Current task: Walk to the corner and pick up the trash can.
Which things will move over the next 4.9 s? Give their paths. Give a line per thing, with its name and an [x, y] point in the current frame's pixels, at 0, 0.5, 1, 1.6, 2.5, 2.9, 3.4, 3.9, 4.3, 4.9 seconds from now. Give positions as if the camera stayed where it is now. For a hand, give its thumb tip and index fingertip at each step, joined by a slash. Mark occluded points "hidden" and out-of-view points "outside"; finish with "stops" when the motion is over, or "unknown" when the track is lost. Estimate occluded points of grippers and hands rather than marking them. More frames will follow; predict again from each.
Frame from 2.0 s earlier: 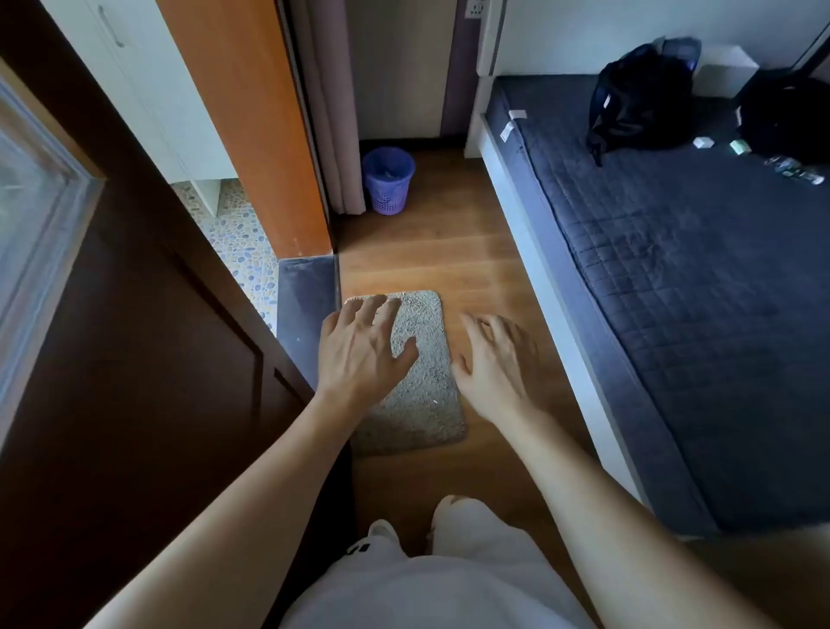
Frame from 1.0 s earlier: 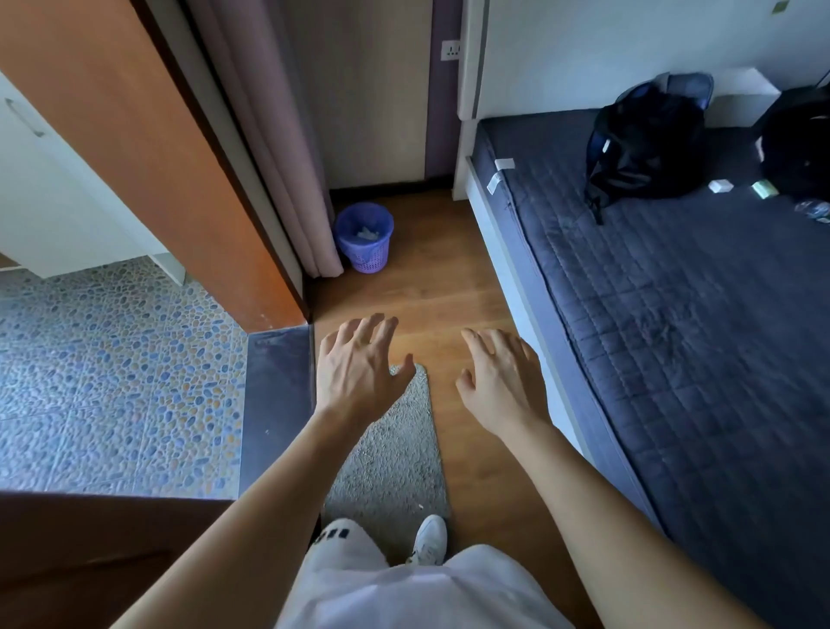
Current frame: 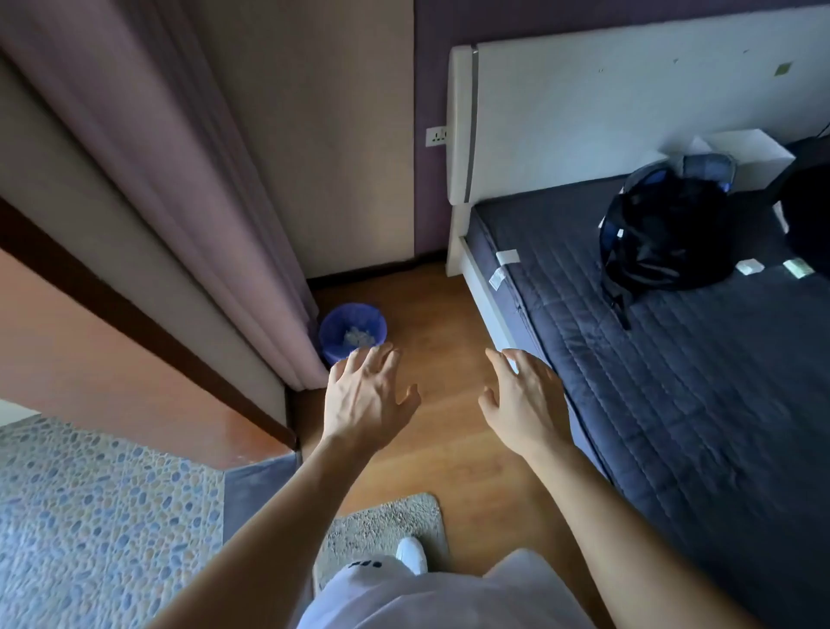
left hand: [414, 389]/[397, 358] [445, 288]/[432, 271] [475, 221]/[461, 211] [415, 177]/[399, 174] [338, 222]/[317, 234] [344, 238]/[326, 258] [337, 286]/[322, 301] [339, 327]/[326, 336] [337, 345]/[324, 356] [330, 349]/[321, 355]
right hand: [488, 397]/[490, 359] [496, 310]/[498, 284] [512, 236]/[511, 216] [451, 188]/[444, 171] [362, 191]/[344, 184] [372, 205]/[355, 198] [365, 246]/[351, 239] [359, 283]/[346, 277] [366, 309]/[352, 303] [349, 294]/[355, 297]

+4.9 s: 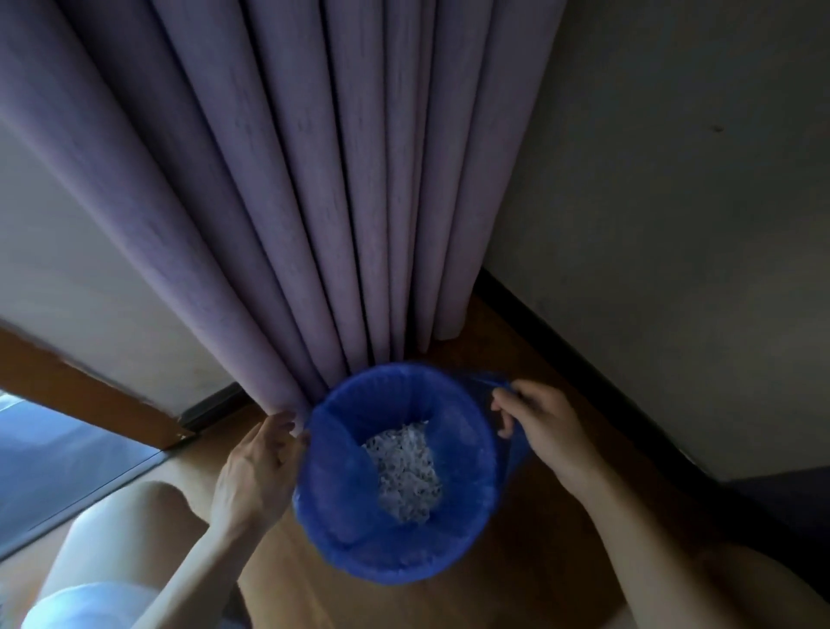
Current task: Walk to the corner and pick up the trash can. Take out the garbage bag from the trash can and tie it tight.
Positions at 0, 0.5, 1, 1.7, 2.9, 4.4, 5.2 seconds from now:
blue plastic garbage bag: [402, 469] [335, 491] [355, 488] [355, 489] [376, 489] [385, 531] [381, 514]
left hand: [309, 432]/[297, 412] [278, 440]/[283, 445] [307, 472]/[313, 486] [243, 447]/[294, 473] [327, 462]/[324, 423] [416, 461]/[387, 358] [345, 370]/[355, 402]
right hand: [496, 396]/[496, 418] [423, 402]/[414, 412] [406, 414]/[402, 420] [436, 404]/[412, 414] [438, 396]/[423, 344] [373, 406]/[371, 407] [423, 497]/[418, 365]

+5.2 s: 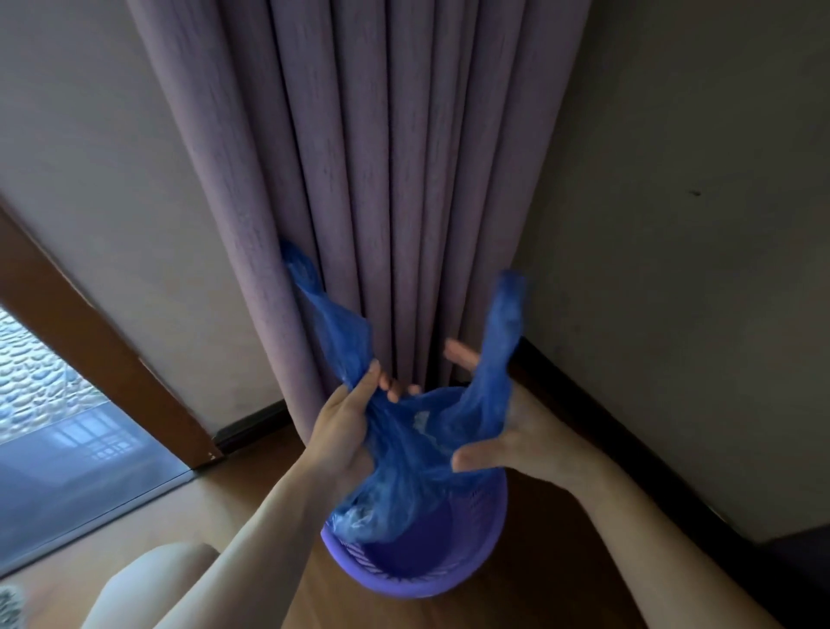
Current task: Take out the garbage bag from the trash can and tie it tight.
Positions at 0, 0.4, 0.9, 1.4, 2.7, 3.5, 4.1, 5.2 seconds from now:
blue plastic garbage bag: [409, 467] [423, 489] [411, 498] [410, 486] [424, 489] [406, 494] [410, 489] [400, 496]
left hand: [381, 363]/[387, 389] [394, 372]/[402, 404] [427, 428]/[411, 413] [419, 444]/[432, 405] [441, 434]/[437, 391] [423, 421]/[428, 427] [425, 408]/[431, 426] [373, 424]/[352, 453]
right hand: [443, 466]/[442, 362] [469, 351]/[476, 390] unknown

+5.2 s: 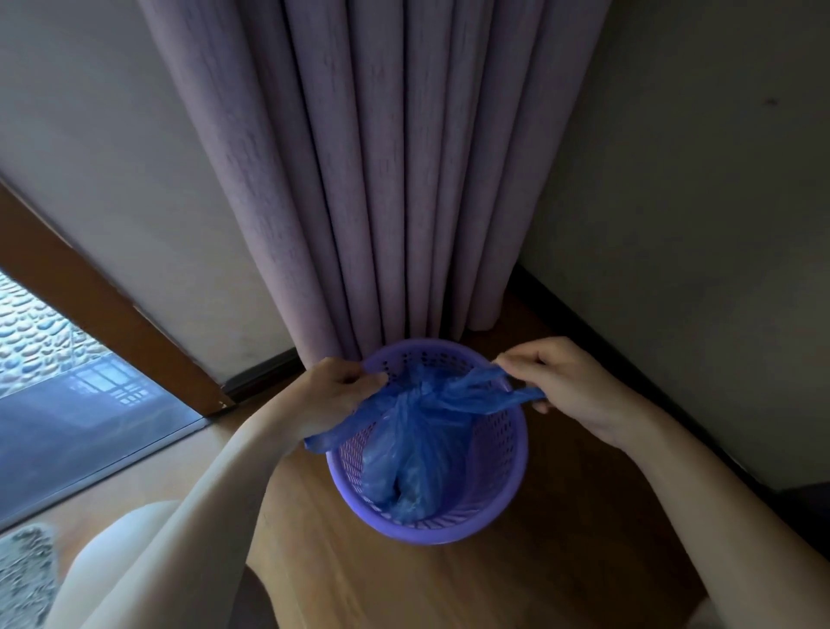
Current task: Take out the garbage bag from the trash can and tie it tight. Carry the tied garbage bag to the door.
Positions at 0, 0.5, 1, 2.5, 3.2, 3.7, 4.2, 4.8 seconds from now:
left hand: [387, 372]/[364, 403] [370, 329]/[369, 349] [288, 377]/[273, 387] unknown
right hand: [493, 360]/[483, 387] [512, 318]/[524, 351] [592, 355]/[592, 373] unknown

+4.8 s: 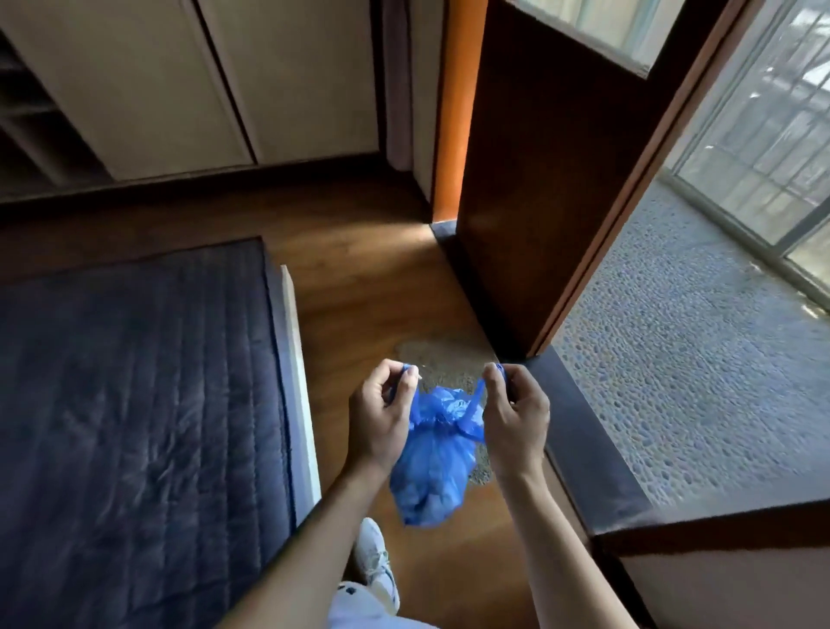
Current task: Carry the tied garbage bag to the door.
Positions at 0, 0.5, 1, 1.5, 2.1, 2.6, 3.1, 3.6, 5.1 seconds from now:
blue plastic garbage bag: [437, 457] [327, 320] [310, 246] [323, 151] [296, 118] [273, 83] [265, 58] [231, 50] outside
left hand: [411, 369]/[412, 389] [307, 275]/[310, 289] [285, 199]/[290, 209] [291, 125]/[297, 139] [270, 85]/[277, 96] [252, 66]/[259, 74] [243, 38]/[247, 45] [203, 45]/[209, 47] outside
right hand: [492, 371]/[489, 395] [370, 254]/[369, 276] [334, 182]/[336, 199] [337, 119]/[343, 121] [306, 82]/[316, 99] [290, 58]/[288, 65] [259, 33]/[261, 41] [220, 26]/[226, 34] outside

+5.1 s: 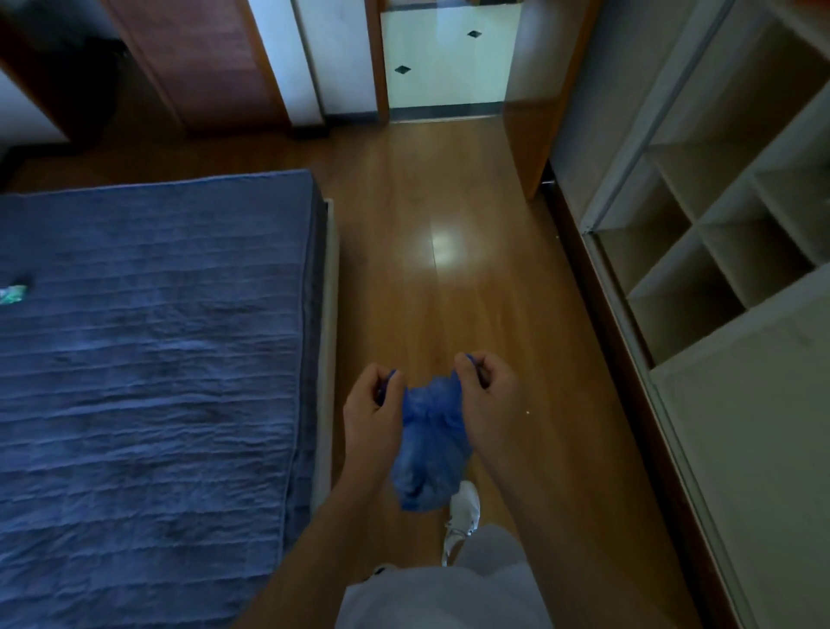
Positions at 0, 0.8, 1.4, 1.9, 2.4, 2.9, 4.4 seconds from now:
blue plastic garbage bag: [431, 444] [421, 235] [366, 112] [375, 78] [380, 19] outside outside
left hand: [400, 378]/[397, 400] [388, 189]/[391, 205] [345, 100]/[347, 106] [350, 54]/[353, 61] [355, 9]/[360, 13] outside outside
right hand: [460, 355]/[454, 375] [434, 168]/[435, 181] [391, 87]/[387, 96] [385, 43]/[385, 51] outside/[388, 4] outside outside

